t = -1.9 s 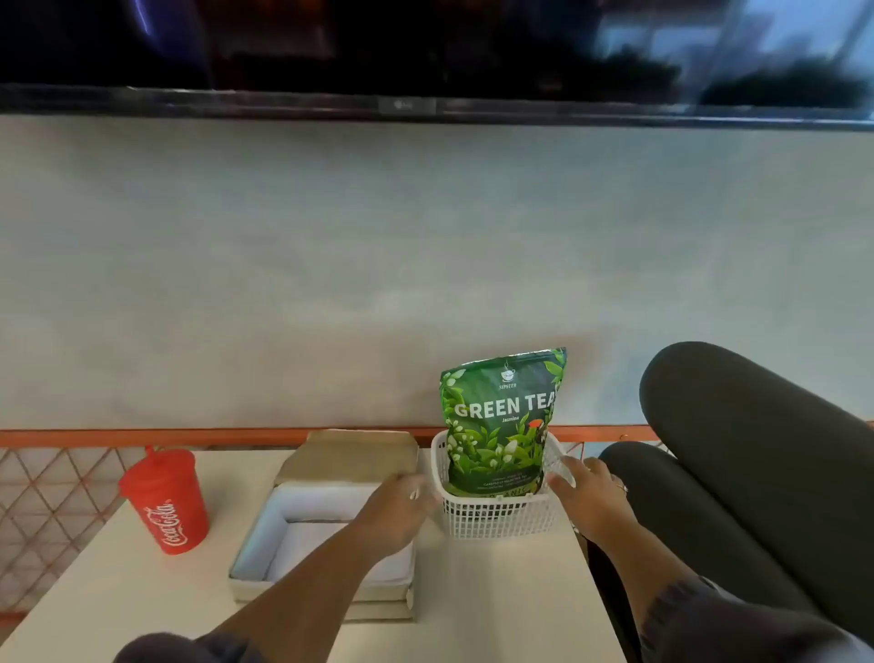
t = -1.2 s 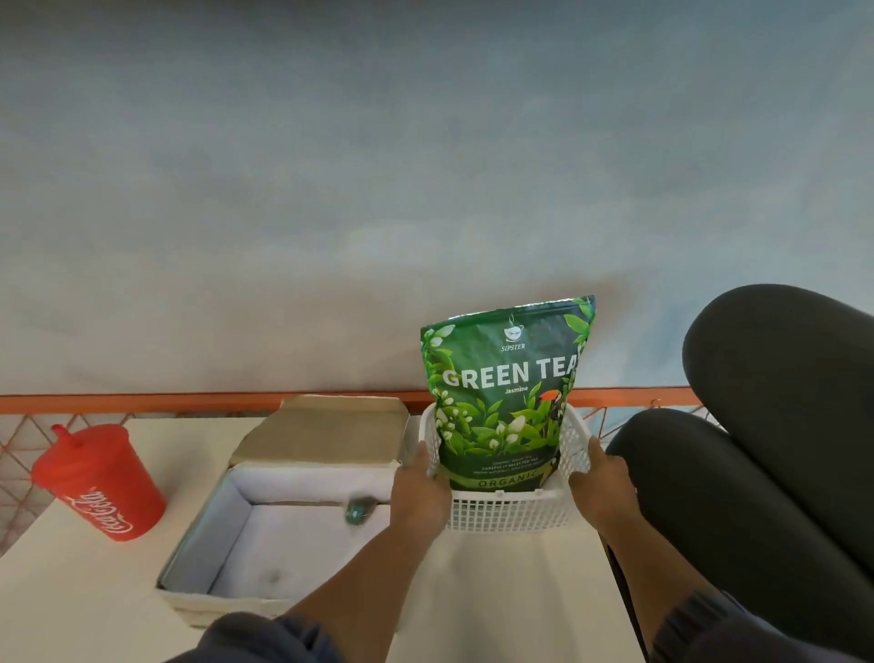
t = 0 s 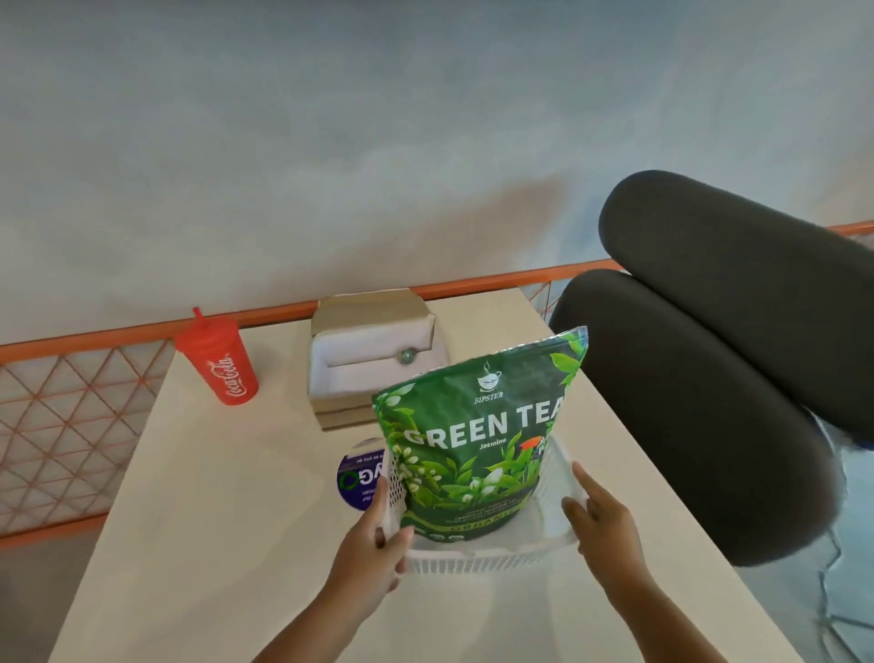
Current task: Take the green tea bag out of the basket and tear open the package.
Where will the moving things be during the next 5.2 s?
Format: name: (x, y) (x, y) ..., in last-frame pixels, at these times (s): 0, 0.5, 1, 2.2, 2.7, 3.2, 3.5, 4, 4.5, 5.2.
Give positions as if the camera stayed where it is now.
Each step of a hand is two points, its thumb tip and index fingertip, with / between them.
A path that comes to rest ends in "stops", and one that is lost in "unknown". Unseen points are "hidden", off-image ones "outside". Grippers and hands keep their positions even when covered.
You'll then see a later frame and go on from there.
white plastic basket: (483, 530) (403, 568) (398, 570) (455, 493) (447, 494) (511, 461) (543, 413) (516, 331) (494, 301) (506, 298)
green tea pouch: (477, 444) (398, 467) (378, 474) (223, 453) (198, 459) stops
left hand: (407, 530)/(384, 472) (300, 581)/(292, 522) (311, 471)/(305, 453) (76, 443)/(73, 435) (370, 515)/(371, 467) (475, 525)/(463, 518) (521, 448)/(506, 452) (498, 345)/(491, 356) (476, 314)/(473, 317) (449, 281)/(440, 248)
right hand: (567, 502)/(571, 464) (491, 521)/(495, 483) (483, 533)/(475, 482) (533, 497)/(542, 470) (421, 580)/(424, 559) (519, 559)/(510, 541) (548, 469)/(535, 459) (530, 345)/(516, 343) (503, 310)/(493, 306) (459, 268)/(451, 254)

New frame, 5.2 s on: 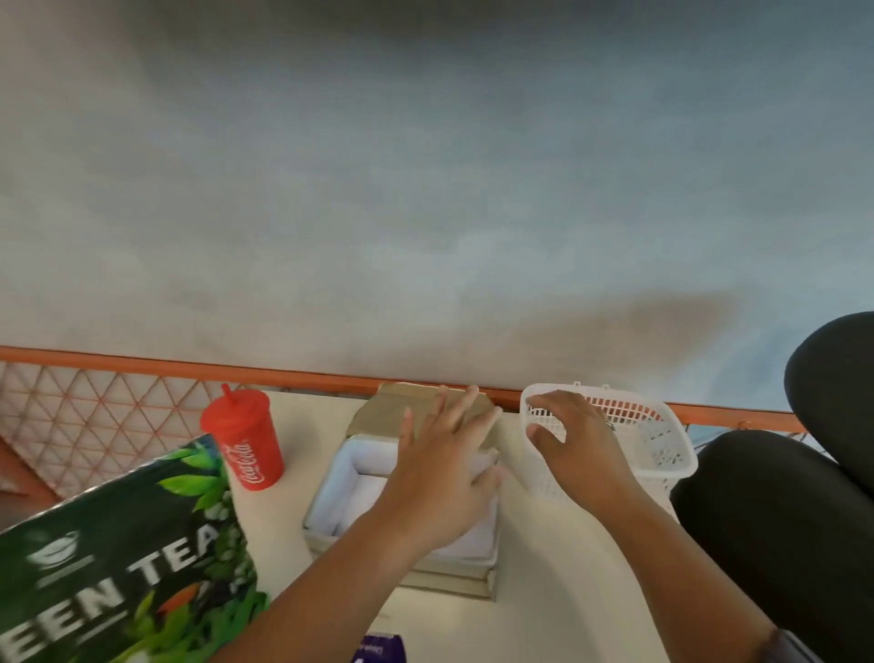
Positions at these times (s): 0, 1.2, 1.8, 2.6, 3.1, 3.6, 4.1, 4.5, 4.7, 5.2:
green tea pouch: (123, 574) (214, 609) outside outside outside outside outside outside outside outside
left hand: (501, 450)/(501, 392) outside outside outside outside outside outside outside outside outside
right hand: (529, 421)/(524, 395) (128, 540)/(120, 563) outside outside outside outside outside outside outside outside

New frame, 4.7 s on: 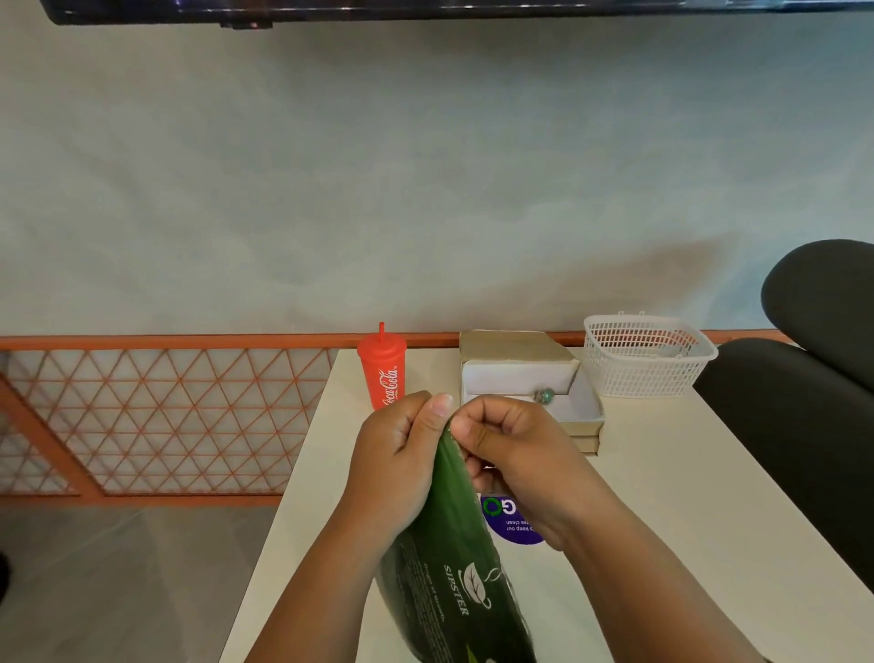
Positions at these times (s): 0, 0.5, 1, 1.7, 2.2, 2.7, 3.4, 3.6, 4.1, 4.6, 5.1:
green tea pouch: (444, 567) (439, 550) (422, 534) (409, 531) (431, 548) (439, 553) (408, 550) (419, 554) (435, 566) (439, 575) (442, 574)
left hand: (440, 389)/(440, 443) (386, 363)/(388, 422) (345, 364)/(354, 418) (328, 365)/(336, 420) (350, 373)/(371, 422) (359, 375)/(376, 427) (309, 382)/(338, 428) (318, 379)/(337, 437) (345, 383)/(371, 428) (360, 383)/(378, 430) (383, 406)/(341, 389)
right hand: (445, 423)/(444, 442) (452, 488)/(442, 478) (464, 519)/(456, 507) (504, 557)/(469, 525) (464, 522)/(457, 524) (463, 503)/(449, 507) (514, 562)/(482, 537) (501, 534)/(471, 526) (461, 511)/(443, 519) (454, 507)/(434, 515) (451, 525)/(418, 484)

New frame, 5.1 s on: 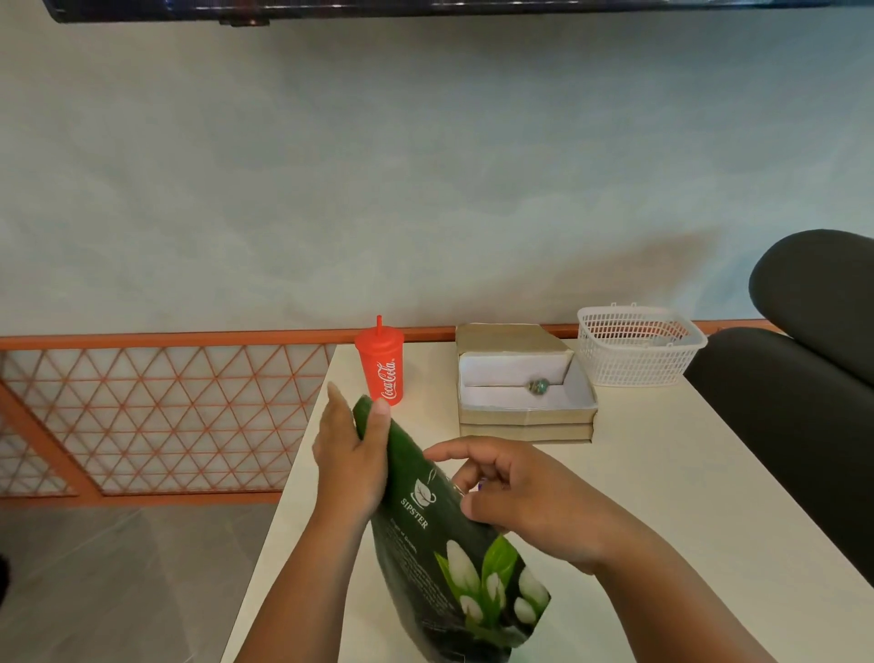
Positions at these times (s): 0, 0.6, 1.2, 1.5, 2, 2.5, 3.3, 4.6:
green tea pouch: (444, 547) (471, 522) (489, 515) (482, 505) (410, 459) (426, 488) (419, 506) (409, 506)
left hand: (384, 391)/(342, 377) (463, 492)/(491, 443) (446, 446)/(436, 421) (420, 420)/(438, 428) (350, 334)/(371, 360) (402, 359)/(410, 392) (394, 377)/(402, 409) (370, 371)/(379, 404)
right hand: (451, 499)/(420, 460) (484, 439)/(474, 428) (493, 431)/(498, 440) (518, 421)/(514, 427) (537, 472)/(535, 471) (471, 463)/(472, 483) (439, 446)/(432, 466) (449, 490)/(432, 486)

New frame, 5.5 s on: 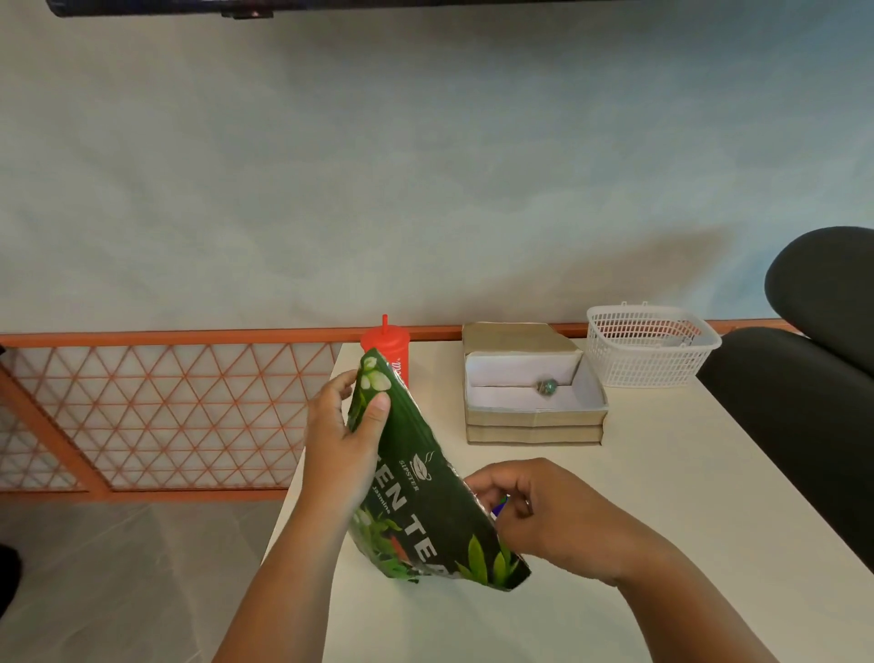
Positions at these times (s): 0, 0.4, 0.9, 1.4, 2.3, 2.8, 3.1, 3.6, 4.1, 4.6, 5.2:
green tea pouch: (414, 492) (418, 464) (418, 476) (419, 477) (421, 483) (427, 485) (426, 487) (422, 496) (418, 501) (418, 506) (420, 511)
left hand: (385, 385)/(366, 369) (424, 422)/(430, 414) (424, 420)/(433, 448) (432, 442)/(436, 465) (442, 429)/(445, 461) (433, 440)/(439, 474) (432, 436)/(423, 474) (424, 421)/(428, 458) (416, 416)/(419, 452) (415, 426)/(434, 459) (417, 429)/(436, 458)
right hand: (489, 528)/(444, 500) (433, 465)/(417, 455) (423, 441)/(426, 452) (432, 446)/(437, 454) (429, 450)/(422, 467) (437, 439)/(450, 454) (440, 431)/(439, 454) (436, 424)/(440, 455) (430, 441)/(430, 469) (428, 422)/(419, 457) (431, 421)/(404, 447)

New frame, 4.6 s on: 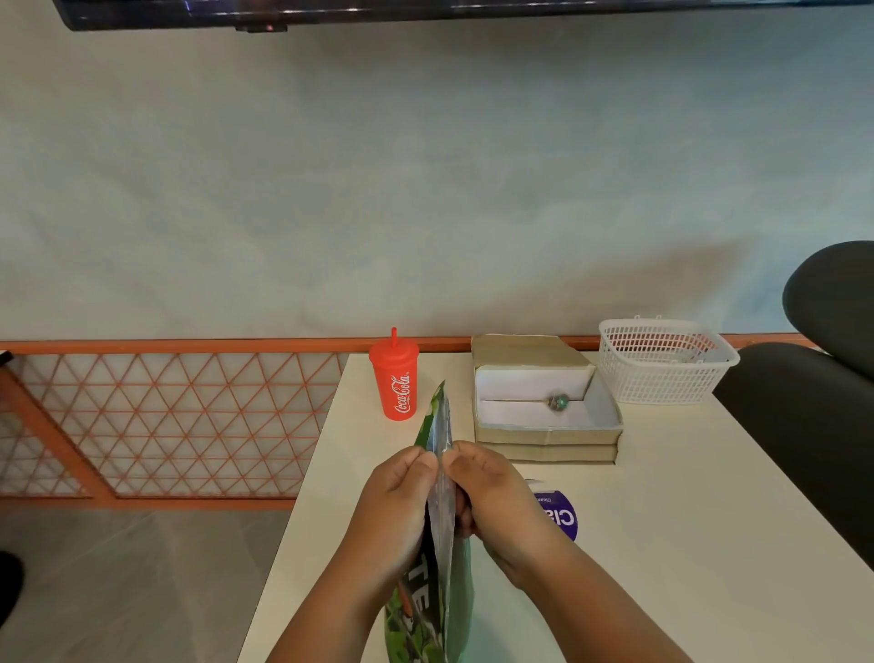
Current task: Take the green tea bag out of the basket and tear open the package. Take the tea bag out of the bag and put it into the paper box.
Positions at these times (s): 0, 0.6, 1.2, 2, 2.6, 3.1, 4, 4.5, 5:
green tea pouch: (432, 540) (434, 544) (434, 545) (441, 524) (414, 486) (436, 489) (429, 468) (450, 479) (440, 542)
open cardboard box: (544, 399) (544, 399) (544, 399) (544, 399) (544, 399) (544, 399) (544, 399) (547, 405) (563, 473)
left hand: (429, 452)/(448, 489) (431, 456)/(450, 486) (426, 447)/(447, 484) (400, 412)/(386, 454) (421, 379)/(412, 390) (376, 543)/(401, 493) (378, 468)/(380, 378) (402, 489)/(408, 409) (374, 592)/(410, 489)
right hand: (442, 449)/(433, 487) (445, 447)/(417, 475) (433, 471)/(420, 510) (489, 456)/(506, 494) (439, 559)/(434, 520) (470, 527)/(453, 491) (553, 432)/(547, 408) (569, 438)/(548, 431) (605, 565)/(583, 545)

